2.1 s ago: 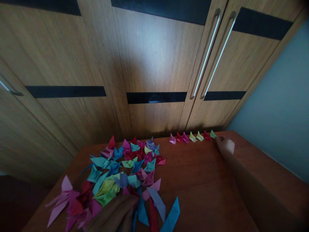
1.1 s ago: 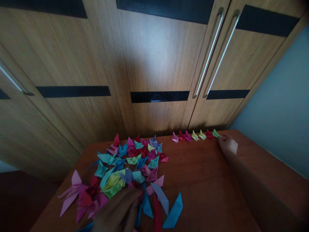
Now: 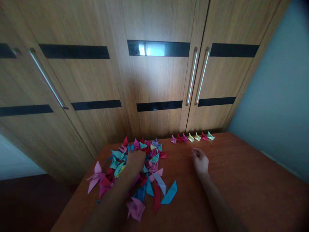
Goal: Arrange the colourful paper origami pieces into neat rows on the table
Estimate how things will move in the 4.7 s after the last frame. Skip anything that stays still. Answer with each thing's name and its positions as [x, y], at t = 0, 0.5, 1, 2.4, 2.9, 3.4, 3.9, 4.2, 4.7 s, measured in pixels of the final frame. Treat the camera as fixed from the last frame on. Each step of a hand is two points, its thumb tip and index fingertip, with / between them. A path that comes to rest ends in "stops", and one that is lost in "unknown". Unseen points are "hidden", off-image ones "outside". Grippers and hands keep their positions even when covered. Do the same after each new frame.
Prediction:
blue paper boat: hidden [147, 147] [154, 172] [225, 142] [219, 137] [218, 137] [217, 136] stops
left hand: [141, 158]/[144, 159] [143, 152]/[144, 150] [147, 172]/[149, 169] [145, 171]/[148, 168] [147, 172]/[150, 169] [147, 173]/[150, 169] [147, 173]/[150, 168] [146, 172]/[150, 167] [136, 169]/[138, 160]
right hand: [193, 151]/[192, 149] [187, 151]/[185, 149] [163, 173]/[158, 167] [226, 146]/[229, 148] [220, 141]/[224, 141] unknown

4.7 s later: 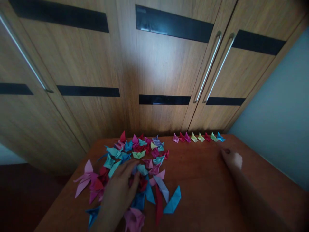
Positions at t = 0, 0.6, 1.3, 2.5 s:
light green paper boat: [139, 154] [139, 154] [141, 155] [165, 175]
left hand: [137, 173]/[139, 162] [133, 157]/[136, 151] [137, 155]/[137, 156] [155, 176]/[162, 173]
right hand: [222, 150]/[223, 150] [193, 155]/[192, 154] [193, 154]/[191, 154] [168, 176]/[166, 179]

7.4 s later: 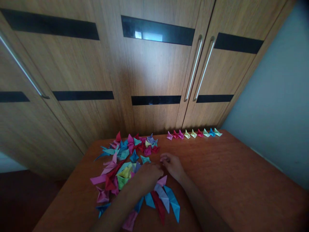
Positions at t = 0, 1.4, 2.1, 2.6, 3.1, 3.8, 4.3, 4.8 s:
pink paper boat: hidden [156, 154] [174, 141] stops
teal paper boat: [145, 160] [145, 160] [145, 160] [145, 160] [145, 160] [145, 160] [147, 161] [153, 159]
left hand: [156, 178]/[160, 180] [141, 160]/[142, 154] [134, 169]/[138, 166] [133, 170]/[138, 166] [134, 170]/[139, 167] [136, 159]/[141, 153] [140, 157]/[143, 158] [145, 161]/[149, 158]
right hand: [165, 161]/[160, 158] [162, 158]/[160, 157] [176, 145]/[178, 146] [176, 143]/[178, 143] [176, 143]/[178, 143] [174, 154]/[176, 157] [174, 154]/[174, 157] [170, 155]/[168, 156]

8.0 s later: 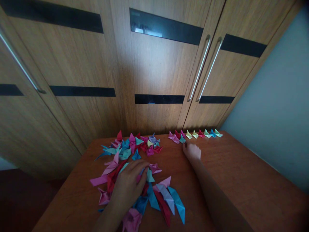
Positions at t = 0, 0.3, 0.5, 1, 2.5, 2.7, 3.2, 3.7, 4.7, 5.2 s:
pink paper boat: [155, 168] [155, 168] [155, 168] [155, 168] [157, 170] [158, 170] [158, 171] [158, 171] [163, 163] [191, 143]
left hand: [147, 170]/[151, 166] [138, 166]/[141, 160] [136, 163]/[139, 158] [149, 163]/[151, 163] [149, 170]/[152, 171] [150, 170]/[153, 172] [151, 171]/[153, 172] [150, 171]/[153, 172] [151, 170]/[154, 167] [150, 171]/[155, 169]
right hand: [184, 144]/[186, 145] [185, 147]/[186, 148] [183, 152]/[183, 155] [182, 154]/[181, 156] [183, 143]/[186, 139] [183, 143]/[185, 139] [186, 142]/[185, 141] [186, 142]/[184, 141] [172, 165]/[171, 166] [194, 147]/[195, 148]

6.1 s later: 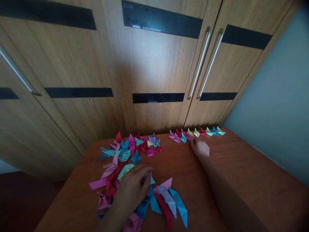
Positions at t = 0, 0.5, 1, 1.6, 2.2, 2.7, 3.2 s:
mint paper boat: [153, 180] [153, 180] [153, 180] [154, 181] [157, 176] [160, 176] [159, 179]
left hand: [149, 174]/[154, 171] [149, 173]/[154, 170] [129, 164]/[131, 159] [151, 180]/[155, 176] [152, 175]/[160, 172] [154, 174]/[156, 168] [156, 171]/[157, 166]
right hand: [192, 140]/[193, 141] [193, 141]/[194, 140] [189, 153]/[188, 152] [189, 154]/[187, 153] [187, 154]/[185, 153] [167, 178]/[162, 165] [163, 178]/[161, 177]

